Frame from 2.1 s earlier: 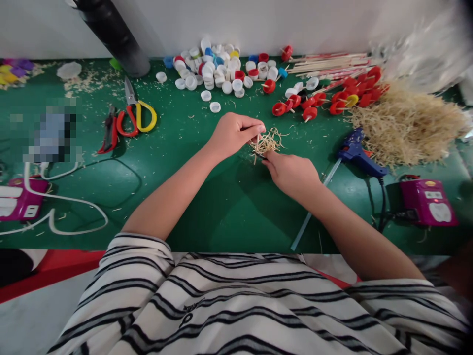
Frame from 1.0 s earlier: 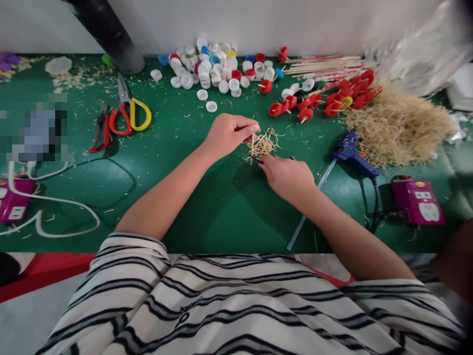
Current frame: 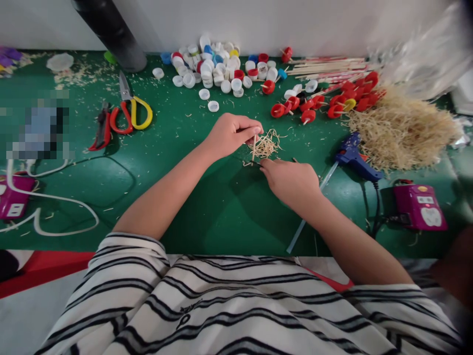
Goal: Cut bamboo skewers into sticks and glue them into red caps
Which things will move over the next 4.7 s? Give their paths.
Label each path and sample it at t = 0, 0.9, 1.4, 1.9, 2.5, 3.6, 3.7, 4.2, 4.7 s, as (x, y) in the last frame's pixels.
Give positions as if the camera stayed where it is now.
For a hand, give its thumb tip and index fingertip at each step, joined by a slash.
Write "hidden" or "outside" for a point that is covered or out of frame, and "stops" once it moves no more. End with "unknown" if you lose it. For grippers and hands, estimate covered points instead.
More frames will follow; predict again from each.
right hand: (266, 168)/(265, 170) (277, 180)/(268, 174) (270, 171)/(269, 172) (266, 169)/(263, 165) (269, 168)/(267, 165) (268, 166)/(264, 164) (267, 167)/(264, 165) (271, 173)/(269, 172) (269, 166)/(265, 162)

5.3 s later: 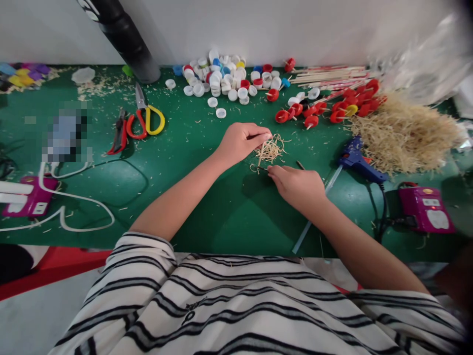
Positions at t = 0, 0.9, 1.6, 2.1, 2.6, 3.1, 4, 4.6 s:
thin metal cutter blade: (265, 170) (263, 165) (265, 171) (263, 169) (263, 166) (267, 163) (233, 289) (235, 267)
left hand: (269, 134)/(271, 141) (267, 135)/(268, 141) (268, 135)/(261, 143) (268, 136)/(260, 143) (270, 138)/(262, 144) (272, 142)/(265, 148) (274, 146)/(265, 149) (269, 145)/(264, 151)
right hand: (275, 173)/(271, 172) (275, 170)/(269, 166) (275, 175)/(270, 172) (275, 173)/(271, 173) (275, 171)/(269, 169) (274, 166)/(272, 167) (235, 296)/(222, 293) (235, 270)/(229, 267)

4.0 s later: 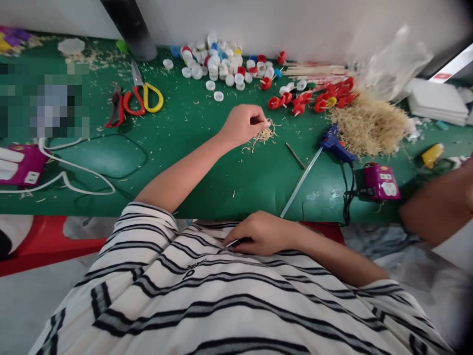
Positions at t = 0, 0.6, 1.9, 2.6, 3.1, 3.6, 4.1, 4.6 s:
short bamboo stick: (256, 141) (256, 140) (227, 88) (238, 109) (237, 112) (238, 115) (241, 121) (248, 122)
thin metal cutter blade: (231, 244) (232, 229) (251, 203) (262, 157) (256, 160) (220, 190) (260, 141) (261, 138)
left hand: (268, 126)/(261, 127) (264, 124)/(259, 129) (233, 59)/(234, 62) (247, 92)/(244, 97) (245, 98)/(241, 100) (242, 99)/(240, 103) (250, 108)/(249, 112) (254, 109)/(255, 111)
right hand: (233, 248)/(222, 248) (232, 231)/(227, 230) (254, 199)/(235, 191) (259, 158)/(255, 145) (258, 158)/(249, 148) (230, 189)/(230, 192) (263, 144)/(263, 149) (270, 141)/(264, 140)

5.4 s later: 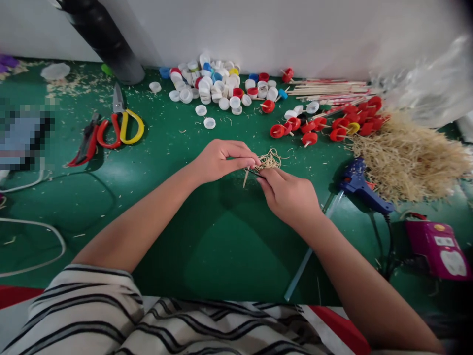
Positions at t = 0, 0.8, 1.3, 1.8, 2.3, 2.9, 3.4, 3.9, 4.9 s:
thin metal cutter blade: (255, 174) (252, 178) (253, 185) (251, 179) (252, 184) (250, 183) (249, 178) (252, 172) (251, 173)
left hand: (260, 163)/(260, 167) (255, 158)/(255, 165) (254, 158)/(256, 164) (256, 158)/(256, 164) (256, 158)/(257, 164) (258, 159)/(255, 166) (254, 157)/(259, 164) (253, 155)/(256, 165) (257, 155)/(259, 165)
right hand: (261, 178)/(257, 176) (258, 185)/(258, 186) (261, 192)/(262, 195) (255, 183)/(257, 186) (258, 190)/(261, 193) (256, 191)/(258, 194) (256, 184)/(258, 187) (257, 179)/(257, 182) (257, 180)/(257, 182)

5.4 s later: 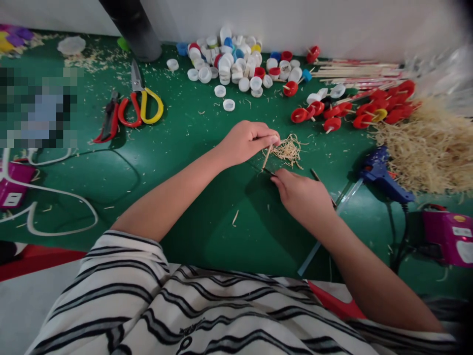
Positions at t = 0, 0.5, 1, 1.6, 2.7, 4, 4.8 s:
thin metal cutter blade: (270, 173) (271, 157) (270, 169) (267, 166) (267, 243) (239, 224) (260, 223)
right hand: (276, 176)/(276, 180) (277, 164)/(276, 165) (275, 175)/(278, 178) (273, 172)/(276, 176) (270, 246)/(273, 246) (254, 220)/(230, 211) (272, 218)/(265, 220)

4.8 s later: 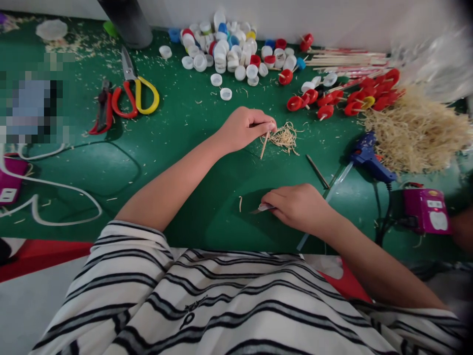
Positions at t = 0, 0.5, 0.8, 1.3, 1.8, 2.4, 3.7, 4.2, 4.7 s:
thin metal cutter blade: (261, 208) (253, 204) (263, 202) (286, 164) (294, 162) (278, 154) (266, 160) (266, 144) (265, 160)
left hand: (275, 125)/(273, 134) (274, 125)/(272, 134) (274, 125)/(273, 133) (273, 125)/(273, 134) (274, 126)/(275, 136) (269, 126)/(268, 138) (271, 121)/(262, 135) (268, 121)/(258, 136) (267, 120)/(258, 135)
right hand: (271, 203)/(265, 206) (260, 196)/(244, 190) (265, 199)/(249, 192) (286, 164)/(275, 156) (290, 163)/(283, 156) (286, 157)/(276, 152) (275, 163)/(275, 169) (275, 150)/(270, 155) (275, 163)/(274, 168)

